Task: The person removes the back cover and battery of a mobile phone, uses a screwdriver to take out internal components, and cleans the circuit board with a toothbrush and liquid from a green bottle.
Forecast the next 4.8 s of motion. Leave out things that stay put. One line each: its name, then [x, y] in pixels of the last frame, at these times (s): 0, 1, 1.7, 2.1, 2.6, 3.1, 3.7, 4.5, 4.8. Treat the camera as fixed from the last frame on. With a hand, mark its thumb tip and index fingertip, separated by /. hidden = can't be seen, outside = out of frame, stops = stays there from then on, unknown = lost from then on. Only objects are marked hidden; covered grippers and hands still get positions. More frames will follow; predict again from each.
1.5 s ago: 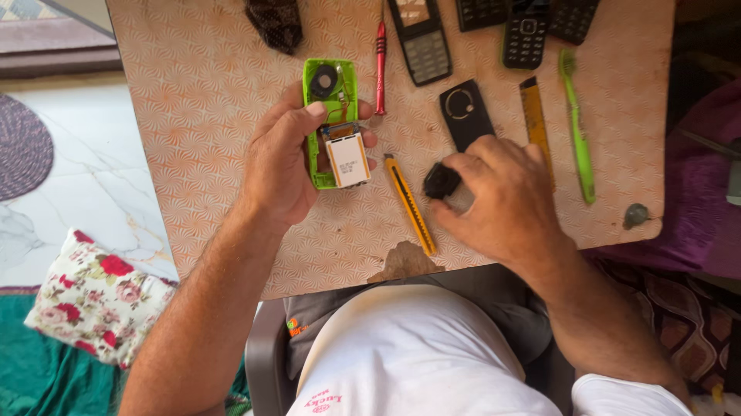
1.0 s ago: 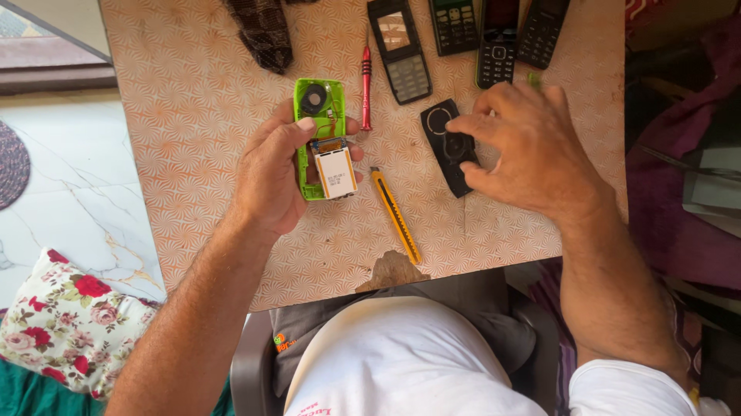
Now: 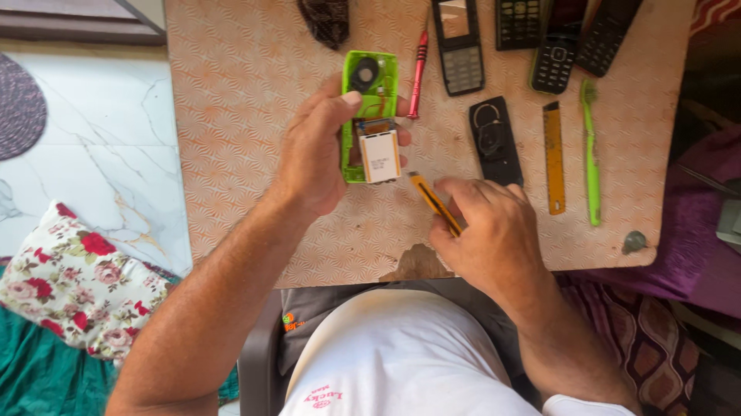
green phone housing: [369, 116] [338, 105] [346, 104] [346, 104] [345, 101] [351, 104] [351, 106] [367, 118] [367, 120]
phone circuit board with screen: [380, 153] [358, 143] [364, 142] [362, 142] [362, 139] [365, 141] [366, 144] [376, 156] [377, 157]
yellow utility knife: [437, 205] [450, 226] [450, 226] [450, 226] [450, 226] [436, 211] [472, 162] [485, 203] [491, 201]
red screwdriver: [418, 72] [413, 93] [455, 177] [456, 169] [456, 169] [456, 169] [456, 169] [476, 205] [489, 213]
black phone back cover: [496, 142] [496, 142] [496, 142] [503, 141] [512, 130] stops
black phone front cover with keypad: [459, 43] [459, 43] [459, 43] [459, 43] [455, 30] [464, 26] stops
small round black speaker: [365, 74] [328, 63] [338, 62] [337, 61] [338, 59] [342, 63] [344, 64] [362, 76] [363, 79]
left hand: [351, 100]/[382, 73] [322, 86]/[345, 67] [332, 85]/[354, 63] [332, 83]/[356, 67] [334, 84]/[355, 66] [337, 86]/[360, 67] [339, 87]/[359, 71] [351, 102]/[374, 72] [341, 96]/[381, 87]
right hand: [442, 217]/[443, 193] [418, 129]/[430, 107] [470, 199]/[477, 181] [487, 174]/[524, 149] [441, 76]/[487, 51] [457, 228]/[478, 213] [472, 194]/[488, 180] [476, 222]/[496, 211] [476, 210]/[502, 197]

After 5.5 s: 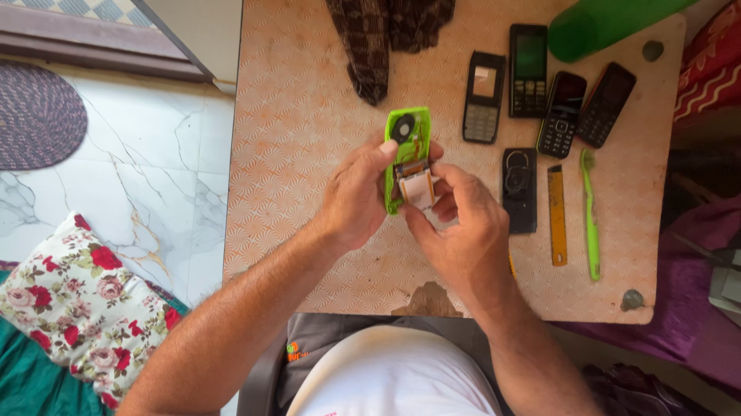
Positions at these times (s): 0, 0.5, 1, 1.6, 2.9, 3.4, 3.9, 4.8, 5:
green phone housing: [406, 156] [406, 164] [406, 168] [409, 168] [414, 168] [418, 170] stops
phone circuit board with screen: [416, 186] [408, 199] [408, 201] [408, 203] stops
yellow utility knife: [509, 253] [513, 258] [510, 243] [533, 267] [535, 197] [514, 177] [503, 178] [513, 172] [516, 168]
small round black speaker: [403, 128] [406, 129] [409, 133] [414, 137] [421, 138] [425, 143] [424, 144] [426, 150] [428, 150]
left hand: [388, 145]/[425, 139] [390, 138]/[417, 134] [393, 141]/[418, 140] [398, 144]/[430, 144] [402, 149]/[432, 145] [408, 150]/[437, 148] [408, 151]/[436, 154] stops
right hand: [406, 208]/[434, 167] [554, 229]/[567, 218] [505, 266]/[520, 264] [530, 255]/[527, 241] [513, 186]/[513, 175] [499, 174]/[495, 165] [487, 176]/[482, 167] [493, 170]/[497, 163] [495, 167]/[499, 157]

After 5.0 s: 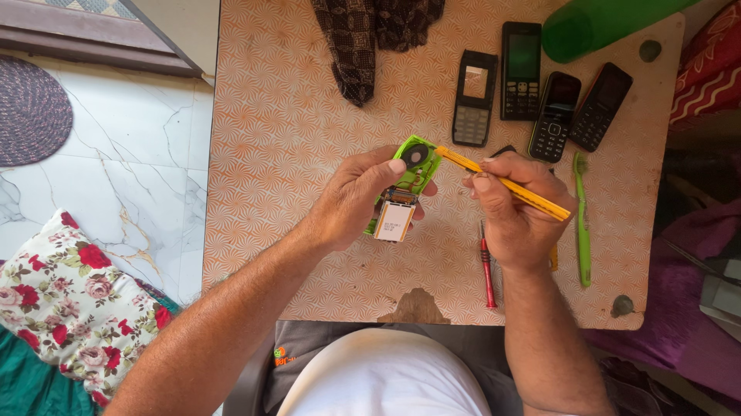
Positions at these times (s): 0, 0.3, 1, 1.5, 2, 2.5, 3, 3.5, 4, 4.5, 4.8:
green phone housing: [406, 183] [404, 182] [403, 183] [385, 165] [384, 162] [371, 156] [379, 166] [374, 182] [343, 194] [381, 156] [413, 126]
phone circuit board with screen: [395, 217] [395, 217] [392, 219] [400, 195] [420, 200] [424, 243] stops
yellow utility knife: [504, 183] [501, 179] [503, 169] [445, 219] [437, 222] [449, 261] [527, 257] [547, 260] [556, 268] [620, 262] [687, 287]
small round black speaker: [415, 156] [415, 155] [412, 164] [410, 153] [425, 163] [432, 210] stops
left hand: [397, 162]/[425, 162] [398, 161]/[426, 167] [392, 157]/[426, 164] [385, 150]/[399, 133] [375, 141]/[397, 128] [355, 132]/[380, 119] [343, 130]/[400, 133] [334, 115]/[411, 150] [345, 164]/[367, 172] [376, 121]/[381, 122] [398, 91]/[393, 86]
right hand: [483, 177]/[487, 167] [483, 173]/[487, 166] [493, 164]/[492, 159] [399, 230]/[431, 196] [404, 218]/[426, 192] [414, 265]/[439, 234] [500, 225]/[522, 221] [521, 226]/[540, 220] [526, 222]/[538, 223] [576, 223]/[597, 219] [639, 256]/[661, 256]

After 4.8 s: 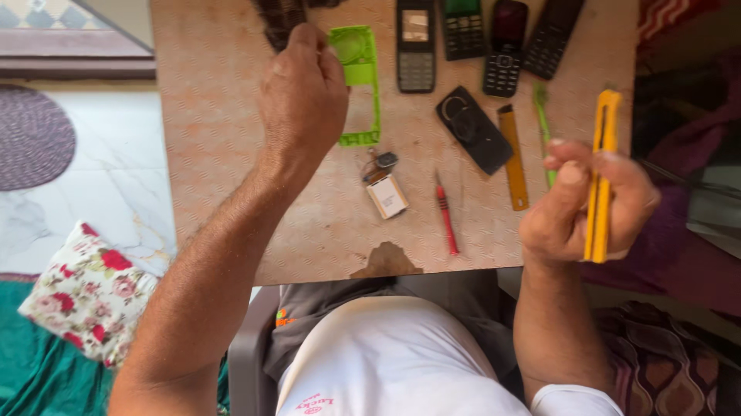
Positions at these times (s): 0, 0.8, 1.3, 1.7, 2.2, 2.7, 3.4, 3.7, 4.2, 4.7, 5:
yellow utility knife: [601, 177] [526, 177] [443, 187] [394, 239] stops
left hand: [324, 49]/[320, 44] [362, 52]/[343, 24] [339, 117]/[325, 84] [311, 113]/[319, 90] [327, 118]/[327, 87] [329, 138]/[346, 112] [340, 151]/[363, 127] [343, 158]/[362, 122] [328, 144]/[345, 101] [332, 149]/[351, 108] [330, 151]/[352, 111]
right hand: [581, 166]/[604, 161] [487, 171]/[509, 158] [454, 194]/[437, 181] [409, 200]/[399, 177] [356, 128]/[355, 112] [382, 182]/[367, 163] [376, 163]/[372, 156] [376, 160]/[371, 151] [379, 160]/[374, 152] [377, 152]/[374, 141] [378, 152]/[373, 140]

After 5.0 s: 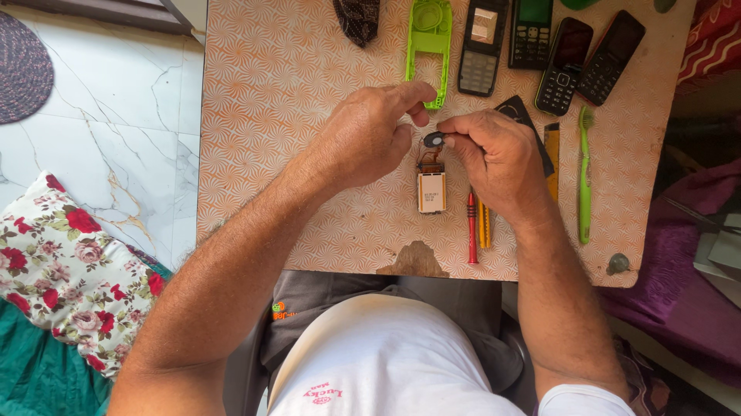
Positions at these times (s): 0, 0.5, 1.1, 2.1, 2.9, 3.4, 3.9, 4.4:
small round black speaker: [434, 140] [429, 139] [418, 125] [412, 127] [413, 127] [412, 123] [410, 124] [405, 118]
left hand: [398, 130]/[429, 92] [416, 133]/[435, 96] [409, 125]/[427, 112] [402, 117]/[411, 113] [400, 115]/[404, 108] [402, 111]/[403, 108] [399, 114]/[404, 106] [396, 109]/[400, 95]
right hand: [445, 139]/[445, 126] [437, 138]/[438, 125] [413, 199]/[436, 169] [436, 146]/[437, 126] [415, 147]/[438, 105] [416, 151]/[437, 115] [446, 142]/[444, 132] [421, 185]/[450, 157]

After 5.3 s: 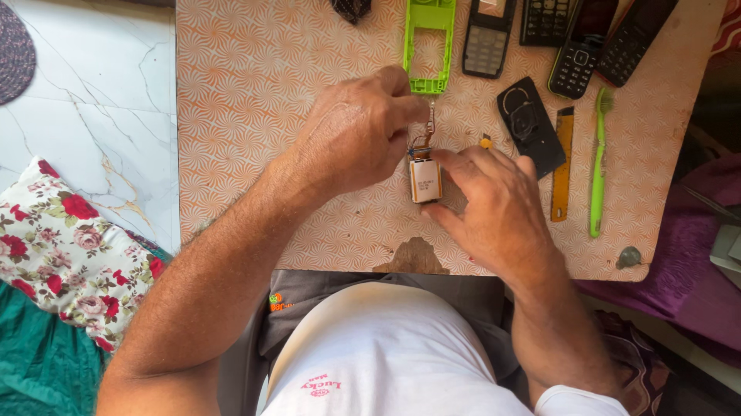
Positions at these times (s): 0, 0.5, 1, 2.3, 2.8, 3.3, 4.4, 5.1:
phone circuit board with screen: [425, 178] [425, 182] [426, 177] [420, 159] [423, 162] [439, 122] [419, 138] [423, 140]
left hand: [399, 129]/[421, 116] [401, 134]/[424, 110] [409, 164]/[418, 154] [387, 114]/[397, 81] [395, 130]/[411, 121] [418, 119]/[420, 140] [401, 153]/[434, 117] [404, 159]/[439, 111]
right hand: [425, 216]/[434, 155] [429, 217]/[441, 160] [425, 209]/[427, 165] [413, 192]/[446, 142] [433, 177]/[443, 149] [475, 134]/[478, 117] [460, 161]/[467, 136] [448, 170]/[457, 150]

